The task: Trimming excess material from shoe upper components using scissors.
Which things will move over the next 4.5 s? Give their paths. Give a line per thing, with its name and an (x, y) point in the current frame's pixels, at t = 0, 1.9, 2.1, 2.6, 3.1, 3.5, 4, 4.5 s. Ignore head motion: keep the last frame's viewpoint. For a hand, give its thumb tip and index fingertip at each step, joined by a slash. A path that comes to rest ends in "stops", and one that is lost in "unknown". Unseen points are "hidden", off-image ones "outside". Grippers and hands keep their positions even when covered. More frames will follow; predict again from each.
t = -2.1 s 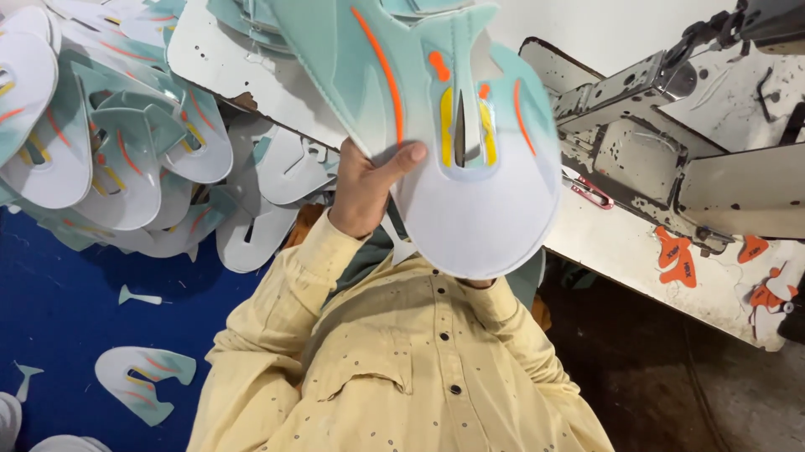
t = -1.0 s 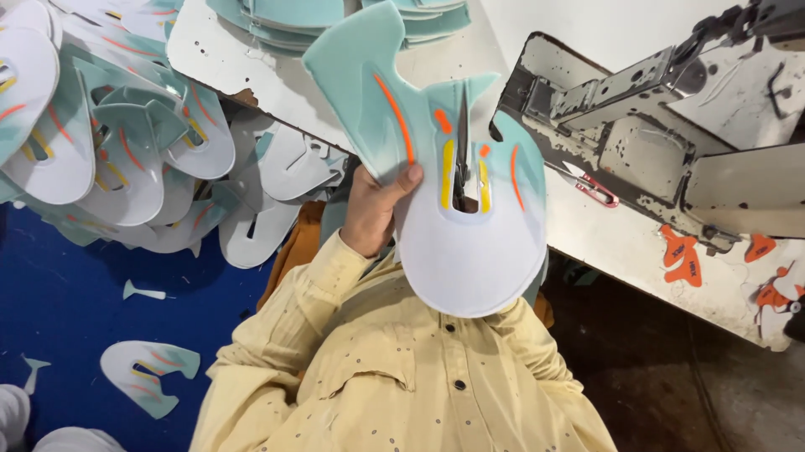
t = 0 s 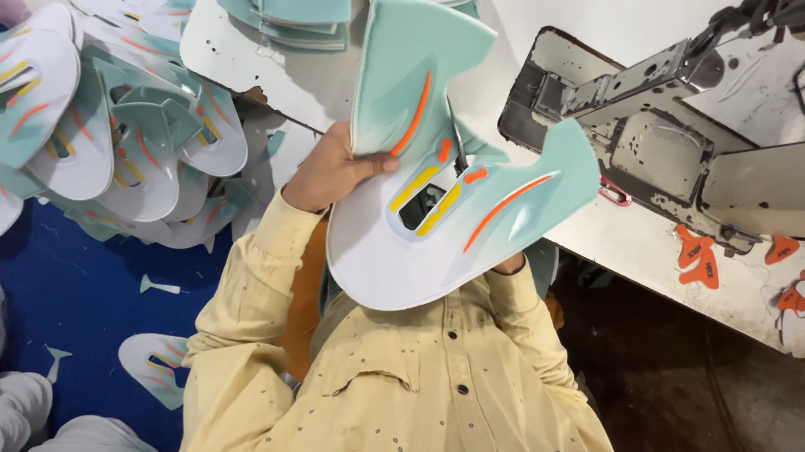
black metal scissors: (459, 157) (450, 186) (447, 179) (461, 156) (467, 154) (466, 172) stops
teal and white shoe upper: (434, 195) (34, 88) stops
teal and white shoe upper: hidden outside (398, 6) (399, 64) (410, 78) (421, 91) (430, 93) (436, 95)
left hand: (395, 166)/(401, 145) outside (334, 73)/(311, 43) (362, 123)/(353, 103) (374, 136)/(375, 121) (380, 140)/(379, 116) (385, 131)/(382, 115) (388, 129)/(388, 109)
right hand: (492, 212)/(487, 214) (436, 217)/(433, 226) (444, 217)/(435, 214) (452, 242)/(441, 226) (440, 233)/(438, 221) (448, 236)/(451, 228) (465, 234)/(463, 203) (464, 208)/(456, 216)

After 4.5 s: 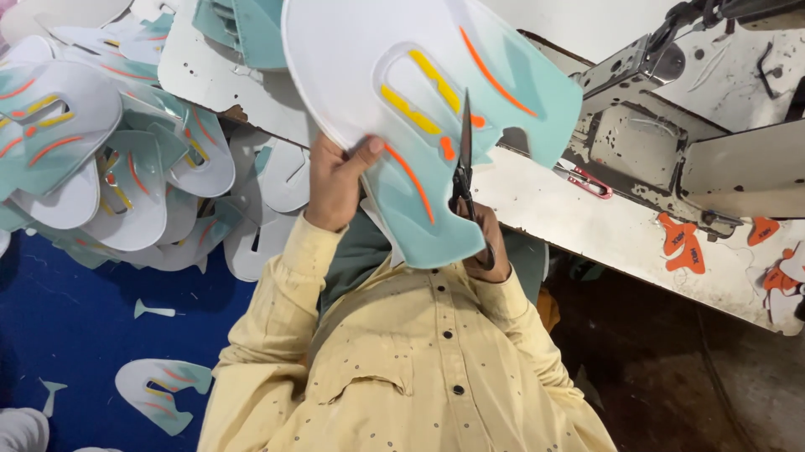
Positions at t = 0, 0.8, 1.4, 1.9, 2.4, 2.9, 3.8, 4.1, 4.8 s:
black metal scissors: (463, 178) (453, 195) (451, 194) (450, 196) (456, 197) (458, 194) (451, 114) (460, 113) (454, 134)
teal and white shoe upper: (425, 107) (437, 122) (436, 132) (437, 142) (438, 161) (443, 173) (444, 151) (479, 130) (482, 139)
left hand: (379, 143)/(378, 124) (381, 129)/(374, 89) (385, 138)/(382, 97) (392, 128)/(382, 84) (402, 140)/(393, 94) (411, 154)/(403, 111) (369, 132)/(361, 80) (391, 162)/(382, 118) (386, 160)/(378, 116)
right hand: (461, 215)/(453, 224) (447, 239)/(445, 246) (440, 237)/(447, 248) (436, 233)/(444, 244) (443, 240)/(437, 237) (443, 242)/(439, 238) (440, 216)/(435, 204) (442, 216)/(439, 209) (443, 237)/(440, 238)

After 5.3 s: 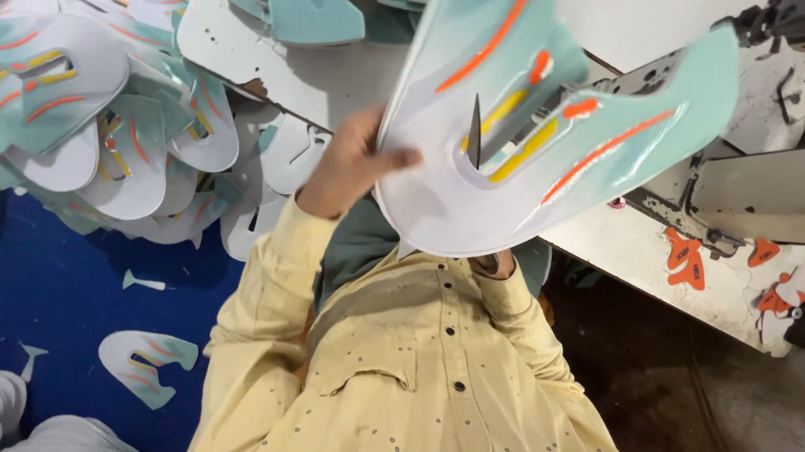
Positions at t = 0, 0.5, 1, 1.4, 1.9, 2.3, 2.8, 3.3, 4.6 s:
black metal scissors: (474, 136) (480, 113) (478, 141) (490, 145) (480, 158) (481, 139) (469, 154) (419, 161) (473, 181)
teal and white shoe upper: (516, 128) (489, 101) (493, 133) (490, 163) (477, 183) (462, 184) (442, 189) (406, 155) (14, 40)
left hand: (424, 157)/(428, 110) (428, 120)/(426, 104) (441, 149)/(443, 131) (441, 166)/(447, 149) (431, 177)/(439, 166) (413, 166)/(422, 138) (402, 170)/(414, 142) (347, 151)/(338, 126) unknown
right hand: (461, 225)/(455, 220) (497, 238)/(487, 228) (510, 242)/(494, 227) (494, 218)/(471, 198) (492, 213)/(460, 191) (484, 210)/(461, 187) (477, 212)/(467, 190) (464, 215)/(456, 195) (454, 216)/(449, 224)

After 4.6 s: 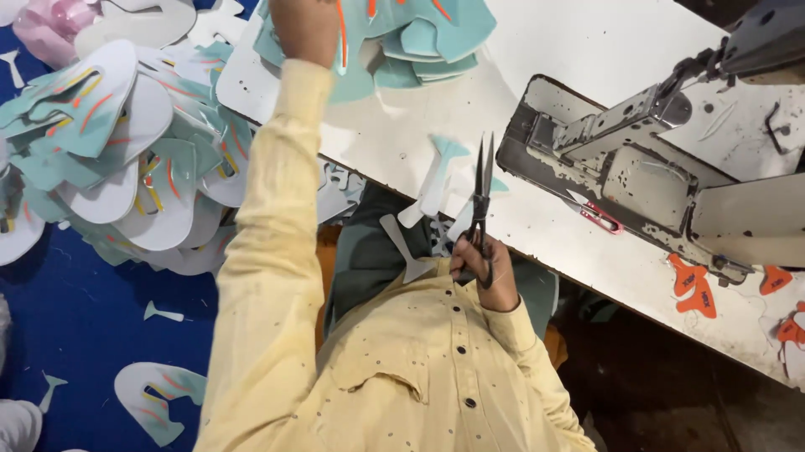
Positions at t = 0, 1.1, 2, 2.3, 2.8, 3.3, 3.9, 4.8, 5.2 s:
black metal scissors: (481, 211) (467, 191) (471, 210) (467, 211) (467, 216) (460, 213) (467, 214) (482, 147) (480, 143)
teal and white shoe upper: hidden (420, 109) (464, 138) (457, 139) (464, 156) (447, 152) (455, 177) (473, 168) (503, 142)
right hand: (463, 243)/(459, 251) (457, 249)/(458, 242) (472, 255)/(461, 258) (457, 252)/(464, 263) (453, 249)/(460, 261) (453, 247)/(447, 263) (452, 255)/(449, 251) (474, 239)/(459, 221) (497, 248)/(480, 231)

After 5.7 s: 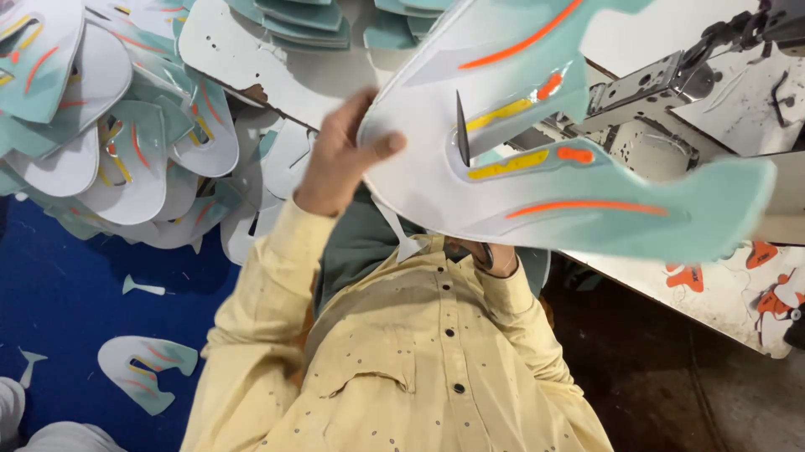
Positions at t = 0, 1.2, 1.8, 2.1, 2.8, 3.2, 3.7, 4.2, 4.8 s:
black metal scissors: (463, 136) (478, 148) (475, 160) (472, 167) (467, 157) (458, 173) (456, 184) (454, 189) (460, 167)
teal and white shoe upper: (509, 141) (479, 156) (465, 176) (458, 188) (437, 198) (151, 92) (45, 44) stops
teal and white shoe upper: hidden hidden hidden hidden hidden hidden outside (382, 18) (398, 89)
left hand: (406, 146)/(403, 101) (430, 152)/(432, 128) (423, 169)/(430, 153) (418, 172)/(423, 157) (407, 166)/(412, 147) (11, 71)/outside unknown
right hand: (502, 235)/(480, 218) (503, 221)/(470, 208) (498, 218)/(454, 204) (471, 216)/(457, 196) (464, 216)/(462, 210) (439, 211)/(445, 224) (441, 218)/(444, 230) (441, 221)/(443, 231) (444, 253)/(437, 235)

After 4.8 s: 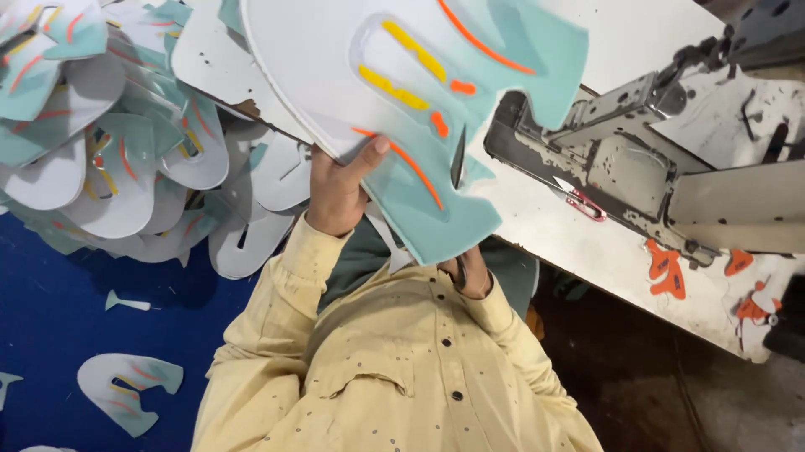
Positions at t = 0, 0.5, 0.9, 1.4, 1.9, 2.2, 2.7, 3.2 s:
black metal scissors: (458, 169) (464, 194) (462, 193) (457, 204) (462, 208) (453, 197) (460, 200) (459, 201)
teal and white shoe upper: (409, 85) (437, 118) (449, 109) (454, 134) (461, 156) (449, 144) (454, 163) (455, 175)
left hand: (383, 147)/(381, 127) (396, 162)/(393, 134) (396, 140)/(387, 111) (398, 149)/(395, 114) (408, 172)/(404, 158) (404, 125)/(401, 92) (421, 138)/(411, 100) (421, 156)/(416, 126)
right hand: (441, 254)/(435, 236) (450, 237)/(441, 223) (451, 237)/(450, 243) (446, 243)/(451, 250) (443, 240)/(444, 245) (440, 234)/(446, 247) (449, 236)/(438, 239) (444, 245)/(437, 237)

